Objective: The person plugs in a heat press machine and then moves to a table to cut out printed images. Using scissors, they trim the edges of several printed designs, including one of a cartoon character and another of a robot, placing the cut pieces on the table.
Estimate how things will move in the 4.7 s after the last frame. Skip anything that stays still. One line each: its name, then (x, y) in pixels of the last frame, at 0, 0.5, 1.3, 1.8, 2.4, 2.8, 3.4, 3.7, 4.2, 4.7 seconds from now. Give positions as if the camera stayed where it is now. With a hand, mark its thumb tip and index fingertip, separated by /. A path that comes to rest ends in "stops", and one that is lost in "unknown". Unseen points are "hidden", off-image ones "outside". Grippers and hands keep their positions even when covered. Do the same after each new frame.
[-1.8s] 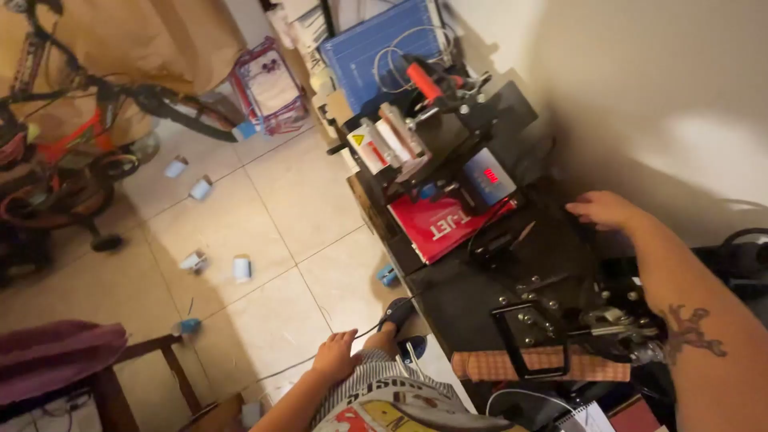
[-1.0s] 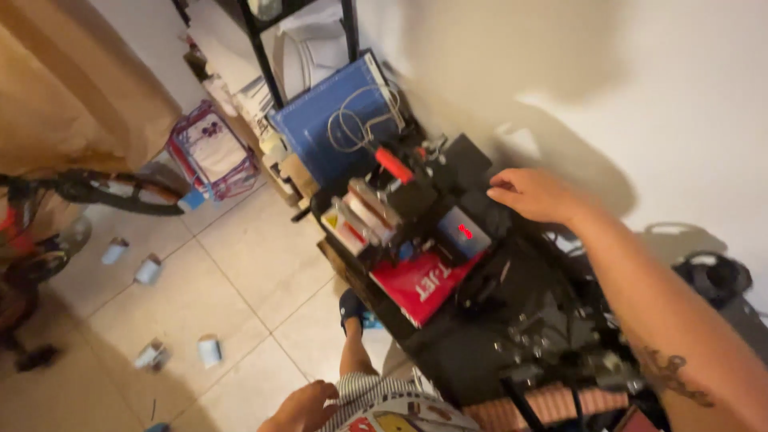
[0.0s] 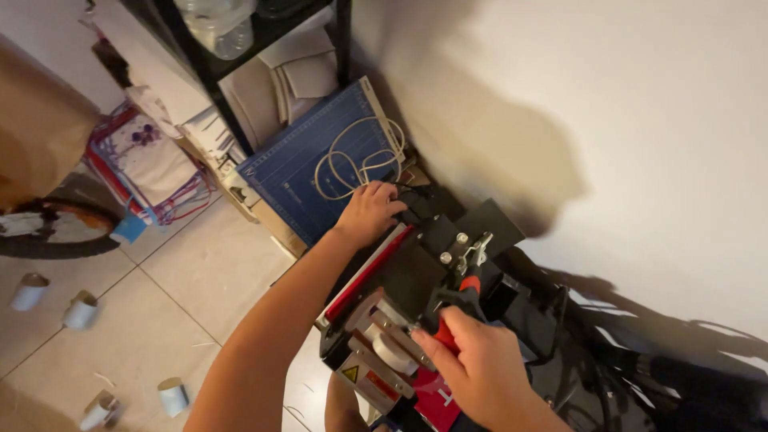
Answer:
black power cord with plug: (414, 188) (490, 216) (667, 243) (648, 243) (624, 401) (566, 389) (541, 378) (532, 357) (536, 344) (582, 339)
left hand: (393, 223)/(402, 208) (451, 178)/(461, 173) (706, 175)/(697, 177) (665, 252)/(662, 245) outside outside outside/(555, 415) (514, 393)/(526, 369) (523, 369)/(530, 352) (521, 356)/(536, 343)
right hand: (418, 335)/(460, 351) (407, 346)/(441, 357) (602, 292)/(634, 305) (636, 246)/(632, 237) (595, 351)/(575, 339) (550, 361)/(541, 355) (547, 325)/(542, 342) (544, 324)/(540, 342) (547, 322)/(540, 330) (565, 333)/(590, 335)

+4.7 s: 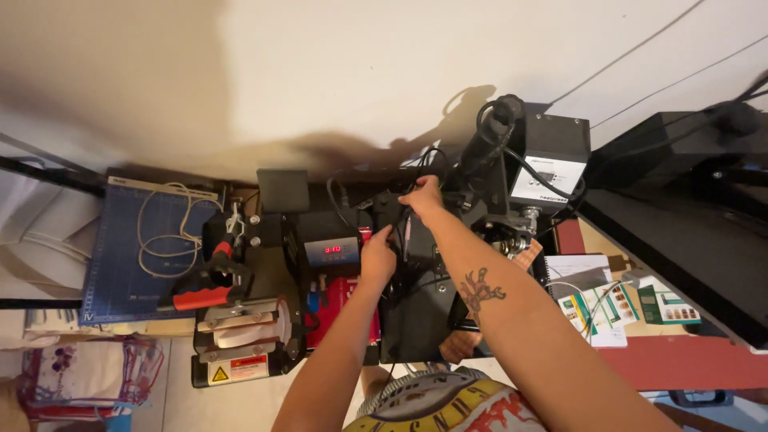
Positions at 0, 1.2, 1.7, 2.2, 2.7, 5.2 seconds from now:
black power cord with plug: (414, 192) outside outside outside outside (621, 157)
left hand: (384, 243)/(390, 225) (402, 248)/(398, 233) (604, 212)/(622, 155) (530, 164)/(545, 152) (569, 182)/(570, 164) outside
right hand: (398, 200)/(419, 184) outside outside outside outside unknown

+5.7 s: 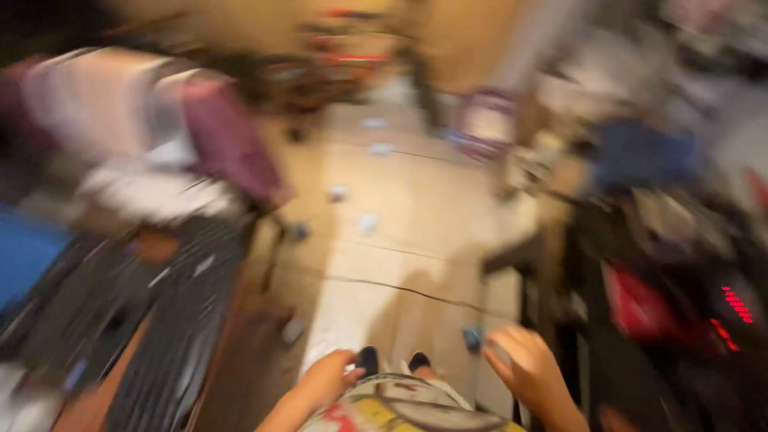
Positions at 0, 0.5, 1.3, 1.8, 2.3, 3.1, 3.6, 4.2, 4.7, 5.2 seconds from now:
left hand: (362, 372)/(356, 364) (340, 422)/(332, 421) outside outside outside outside outside outside outside outside
right hand: (485, 353)/(487, 344) (443, 344)/(428, 334) (372, 396)/(361, 387) outside outside outside outside outside outside outside

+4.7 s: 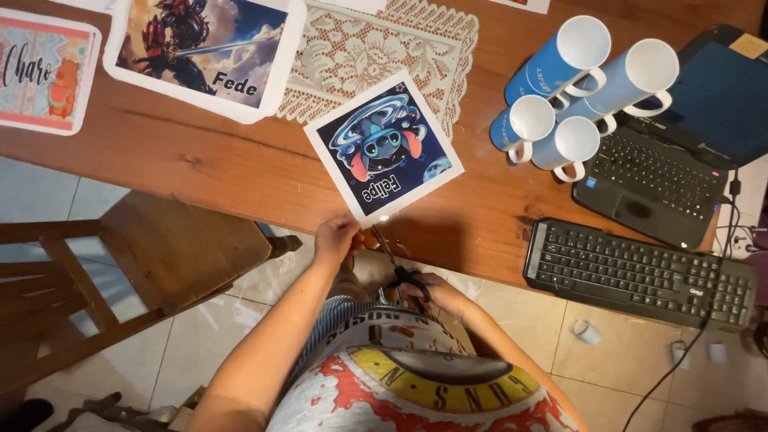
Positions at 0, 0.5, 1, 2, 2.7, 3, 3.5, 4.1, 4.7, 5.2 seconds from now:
red and black scissors: (397, 268) (386, 261) (385, 258) (384, 258) (383, 255) (379, 251) (378, 250) (374, 248) (366, 246) (363, 245)
Stitch 'Felipe' print: (384, 148) (384, 146) (385, 146) (384, 148) (383, 152) (383, 153) (381, 157) (380, 161) (378, 165) (377, 168)
left hand: (361, 225)/(362, 225) (361, 227)/(360, 236) (359, 230)/(360, 234) (362, 232)/(362, 239) (365, 234)/(366, 237) (367, 236)/(369, 239) (364, 243)/(368, 244) (365, 247)/(369, 249) stops
right hand: (399, 288)/(405, 299) (385, 283)/(392, 293) (380, 277)/(389, 288) (376, 278)/(390, 290) (375, 273)/(392, 283) (372, 270)/(389, 280) (369, 268)/(388, 277) (371, 268)/(383, 274) (368, 267)/(378, 273) (359, 264)/(374, 269)

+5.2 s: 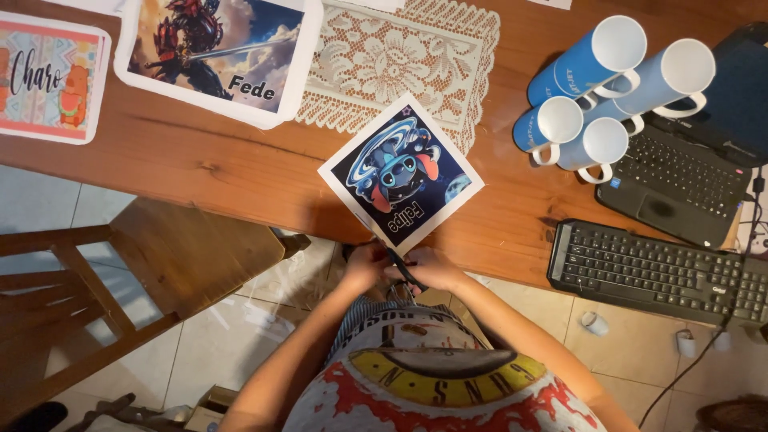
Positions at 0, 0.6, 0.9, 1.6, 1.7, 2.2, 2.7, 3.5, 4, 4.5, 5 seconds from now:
red and black scissors: (392, 254) (389, 250) (389, 249) (384, 247) (384, 247) (378, 239) (376, 237) (368, 233) (363, 229) (357, 226) (356, 224)
Stitch 'Felipe' print: (400, 173) (400, 176) (401, 178) (402, 181) (402, 180) (399, 182) (398, 181) (400, 185) stops
left hand: (393, 257)/(394, 256) (395, 260)/(395, 259) (395, 264)/(396, 266) (397, 263)/(395, 285) (400, 261)/(394, 290) (401, 277)/(393, 293) (398, 264)/(400, 274) (401, 265)/(397, 277) (395, 267)/(392, 281) (394, 268)/(388, 278) (394, 268)/(384, 274)
right hand: (389, 275)/(403, 279) (397, 270)/(400, 274) (397, 271)/(399, 273) (395, 265)/(392, 268) (395, 265)/(391, 269) (388, 261)/(389, 267) (388, 252)/(392, 260) (381, 247)/(384, 255) (373, 246)/(381, 254) (364, 245)/(374, 252) (359, 244)/(373, 248)

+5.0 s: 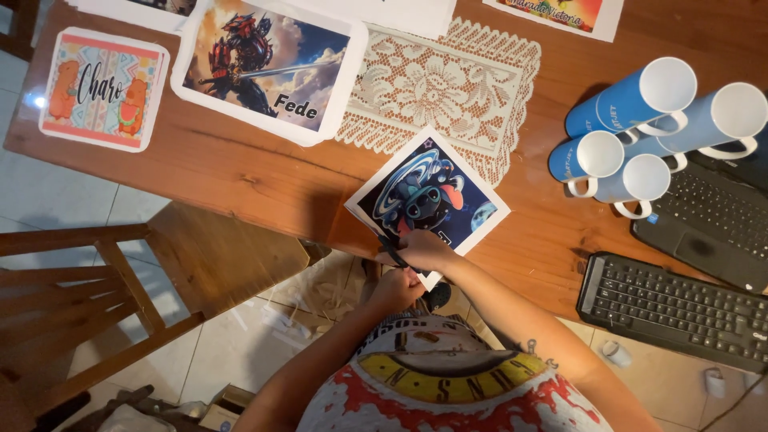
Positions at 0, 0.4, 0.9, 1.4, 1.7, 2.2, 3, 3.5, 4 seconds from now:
red and black scissors: (384, 241) (382, 238) (378, 234) (371, 230) (369, 228) (411, 253) (478, 213) (511, 189) (554, 253)
Stitch 'Felipe' print: (427, 208) (427, 207) (427, 208) (428, 208) (428, 208) (428, 203) (470, 231) (462, 198) (467, 201)
left hand: (416, 286)/(406, 290) (418, 287)/(404, 293) (418, 288)/(407, 293) (420, 289)/(411, 293) (422, 290)/(415, 291) (304, 297)/(302, 297) (426, 254)/(427, 232) (371, 234)/(372, 220) (410, 235)/(413, 223)
right hand: (387, 262)/(398, 266) (388, 258)/(398, 264) (387, 255)/(393, 260) (385, 249)/(391, 257) (382, 246)/(387, 253) (427, 270)/(433, 265) (480, 242)/(499, 216) (493, 199)/(512, 195) (533, 265)/(541, 273)

